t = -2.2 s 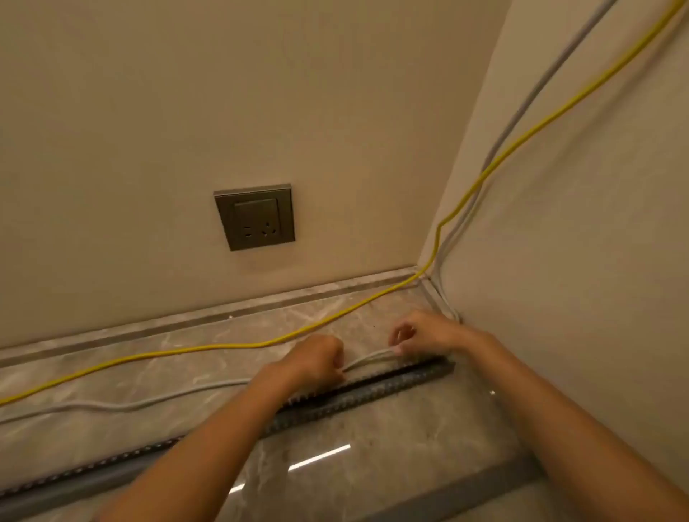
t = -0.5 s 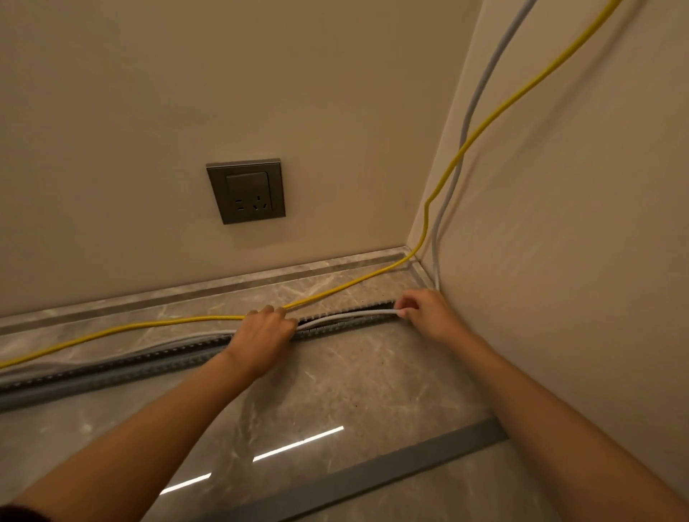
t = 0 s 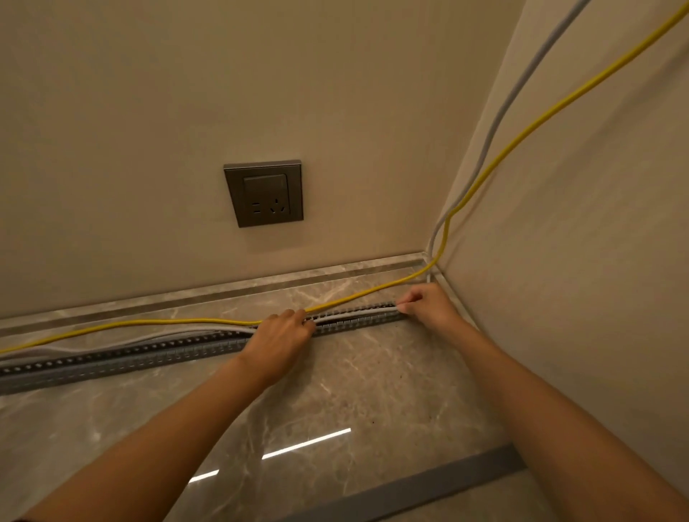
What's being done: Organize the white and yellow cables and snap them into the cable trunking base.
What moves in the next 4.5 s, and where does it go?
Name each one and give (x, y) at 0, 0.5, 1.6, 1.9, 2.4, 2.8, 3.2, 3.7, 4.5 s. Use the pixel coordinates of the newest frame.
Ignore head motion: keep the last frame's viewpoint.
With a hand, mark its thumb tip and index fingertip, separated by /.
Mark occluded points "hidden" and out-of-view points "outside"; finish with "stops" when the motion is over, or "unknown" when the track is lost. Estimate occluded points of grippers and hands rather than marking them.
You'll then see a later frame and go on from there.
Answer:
white cable: (353, 313) (183, 332) (183, 332) (183, 332) (183, 332) (263, 335) (261, 342) (199, 353) (1, 408)
yellow cable: (371, 291) (362, 294) (353, 317) (360, 315) (311, 323) (304, 315) (304, 318) (286, 321) (247, 336)
gray slotted trunking base: (210, 346) (192, 350) stops
left hand: (281, 358)/(293, 340) (310, 293)/(307, 288) (301, 318)/(297, 320) (315, 313)/(306, 316) (291, 320)/(294, 309) (239, 314)/(239, 321) (253, 320)/(254, 325) (223, 331)/(202, 340) (214, 337)/(198, 347)
right hand: (399, 310)/(398, 312) (410, 288)/(404, 278) (406, 305)/(400, 307) (413, 301)/(413, 304) (332, 332)/(322, 305) (360, 309)/(353, 298) (361, 314)/(357, 310) (350, 313)/(345, 310) (279, 334)/(265, 309)

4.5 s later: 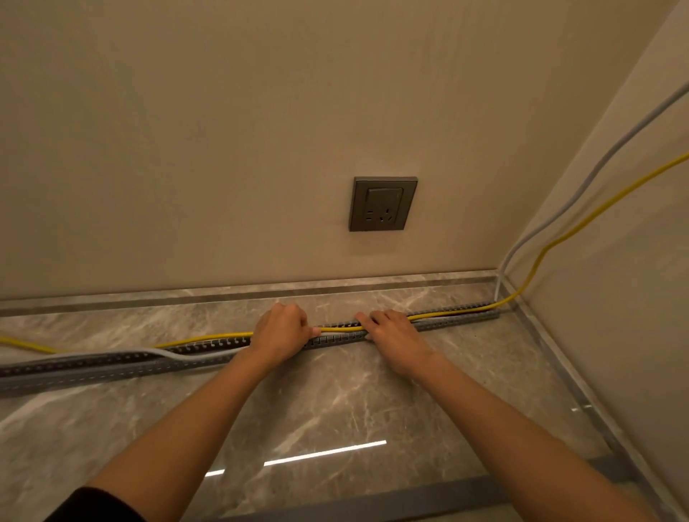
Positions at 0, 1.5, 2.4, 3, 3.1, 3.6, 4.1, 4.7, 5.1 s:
white cable: (210, 354) (205, 364) (133, 353) (125, 352) (100, 356) (104, 365) (102, 354) outside outside
yellow cable: (339, 329) (356, 330) (269, 339) (265, 339) (255, 339) (275, 339) (197, 339) (190, 340) (182, 341)
gray slotted trunking base: (221, 353) (221, 353) (221, 353) (221, 353) (221, 353) (195, 357) (205, 351) (230, 339) (230, 339)
left hand: (319, 326)/(302, 334) (326, 339)/(327, 324) (249, 371)/(242, 359) (239, 343)/(243, 329) (232, 344)/(234, 323) (169, 345)/(174, 339) (138, 375)/(140, 360) (131, 399)/(148, 361) (143, 351)/(160, 335)
right hand: (370, 330)/(357, 306) (391, 324)/(391, 320) (304, 364)/(288, 351) (297, 334)/(291, 329) (287, 335)/(276, 323) (209, 353)/(205, 325) (216, 343)/(210, 334) (213, 337)/(214, 325) (203, 347)/(211, 329)

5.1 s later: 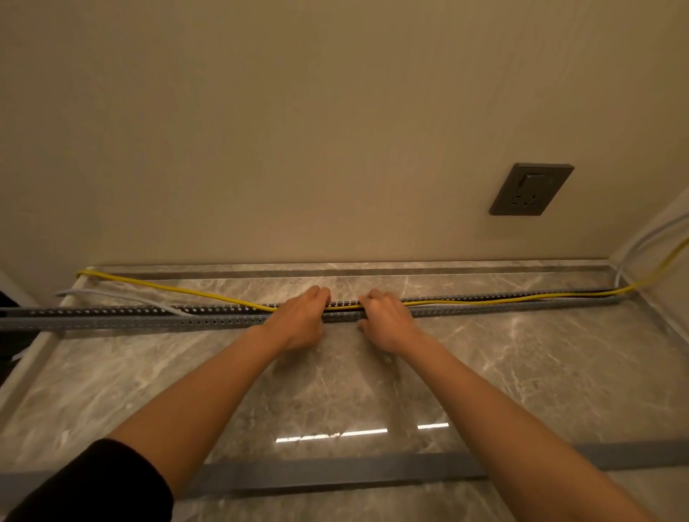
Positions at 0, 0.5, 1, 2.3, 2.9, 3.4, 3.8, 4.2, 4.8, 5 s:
white cable: (172, 310) (178, 310) (187, 300) (229, 302) (229, 302) (223, 306) (225, 310) (219, 302) (156, 294) (156, 290)
yellow cable: (344, 308) (278, 308) (279, 301) (189, 296) (181, 295) (178, 300) (185, 304) (168, 303) (189, 302) (188, 300)
gray slotted trunking base: (339, 315) (339, 315) (339, 315) (339, 315) (339, 315) (339, 315) (339, 315) (339, 315) (314, 314) (309, 313)
left hand: (318, 313)/(327, 301) (264, 293)/(257, 306) (257, 295)/(248, 295) (175, 288)/(164, 296) (165, 288)/(149, 284) (163, 295)/(141, 306) (169, 301)/(151, 279) (160, 299)/(137, 300) (98, 279)/(76, 302) (92, 271)/(60, 290)
right hand: (362, 314)/(361, 299) (295, 315)/(294, 300) (299, 304)/(297, 295) (197, 314)/(202, 296) (196, 305)/(201, 295) (196, 307)/(199, 294) (197, 307)/(201, 293) (182, 307)/(190, 294) (108, 310)/(119, 292) (107, 305)/(114, 283)

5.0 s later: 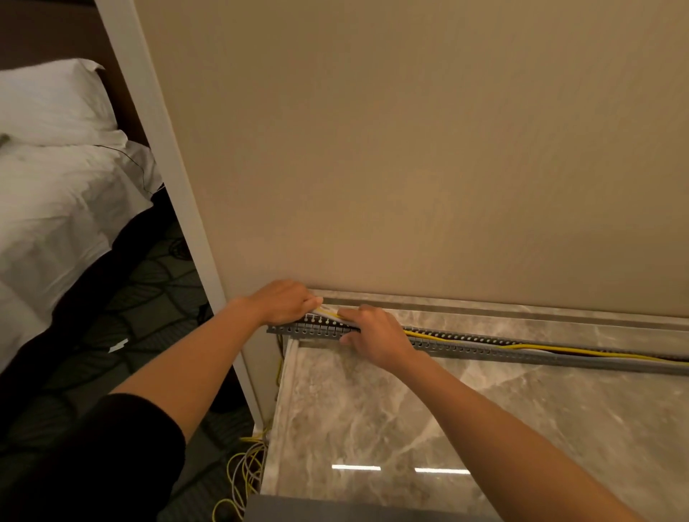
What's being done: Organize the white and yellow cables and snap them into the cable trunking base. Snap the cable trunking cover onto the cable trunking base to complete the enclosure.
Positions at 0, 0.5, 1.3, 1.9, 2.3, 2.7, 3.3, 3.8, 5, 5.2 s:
white cable: (327, 312) (326, 322) (535, 352) (537, 351) (527, 349) (564, 352) outside stops
yellow cable: (425, 336) (425, 336) (434, 339) (457, 340) (472, 343) (507, 341) outside stops
gray slotted trunking base: (474, 350) (474, 349) (477, 349) (520, 345) stops
gray trunking cover strip: (366, 511) (366, 511) (366, 511) (366, 511) (366, 511) (366, 511) (366, 511) outside outside (661, 352)
left hand: (322, 296)/(301, 313) (317, 304)/(295, 300) (323, 319)/(288, 325) (368, 335)/(361, 329) (371, 336)/(370, 328) (421, 331)/(411, 315) (688, 484)/(639, 466) outside outside (684, 358)/(665, 343)
right hand: (341, 332)/(337, 309) (341, 332)/(335, 314) (362, 364)/(342, 334) (402, 371)/(396, 338) (413, 342)/(404, 338) (466, 347)/(449, 330) outside outside outside outside

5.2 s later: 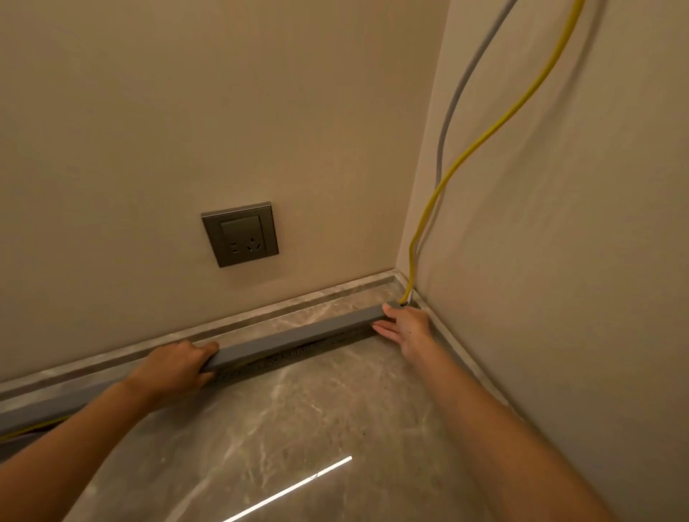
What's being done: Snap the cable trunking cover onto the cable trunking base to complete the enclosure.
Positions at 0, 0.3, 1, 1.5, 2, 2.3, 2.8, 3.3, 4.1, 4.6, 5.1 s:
white cable: (441, 145) (440, 170) (438, 167) (427, 172) (430, 178) (431, 180) (432, 162) stops
yellow cable: (436, 194) (450, 185) (454, 178) (458, 176) (455, 178) (451, 183) (452, 207) stops
gray slotted trunking base: (269, 360) (269, 360) (269, 360) (269, 360) (269, 360) (269, 360) (314, 344) (215, 375) (211, 381) (224, 375) (248, 370)
gray trunking cover strip: (237, 353) (245, 352) (262, 348) (257, 347) (249, 354) (252, 351) (220, 358) (247, 345) (248, 348) (250, 352) (258, 351)
left hand: (220, 363)/(221, 348) (241, 360)/(218, 361) (305, 346)/(300, 329) (298, 347)/(295, 331) (358, 329)/(351, 315) (376, 323)/(363, 314) (375, 316)/(365, 324) (374, 306)/(366, 323) (381, 314)/(370, 321) (387, 320)/(375, 310) (374, 325)/(375, 313)
right hand: (382, 312)/(388, 310) (396, 302)/(403, 307) (397, 298)/(394, 314) (398, 298)/(394, 305) (398, 301)/(398, 305) (395, 301)/(388, 305) (395, 316)/(387, 311) (392, 323)/(386, 315) (392, 316)/(385, 313) (391, 317)/(383, 317) (389, 320)/(380, 317)

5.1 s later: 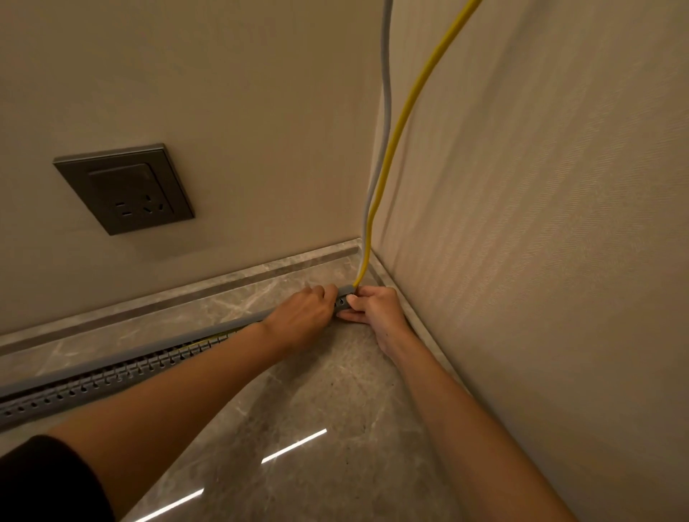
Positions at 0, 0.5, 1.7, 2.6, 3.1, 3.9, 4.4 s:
gray slotted trunking base: (162, 363) (105, 373) (275, 322) (65, 394) (127, 373) (100, 376) (152, 350)
gray trunking cover strip: (178, 339) (165, 340) (154, 334) (170, 336) (179, 336) (172, 338) (163, 332)
left hand: (325, 307)/(329, 292) (327, 308)/(332, 287) (339, 281)/(348, 284) (338, 291)/(350, 288) (331, 306)/(334, 283) (330, 307)/(330, 283) (313, 306)/(314, 287)

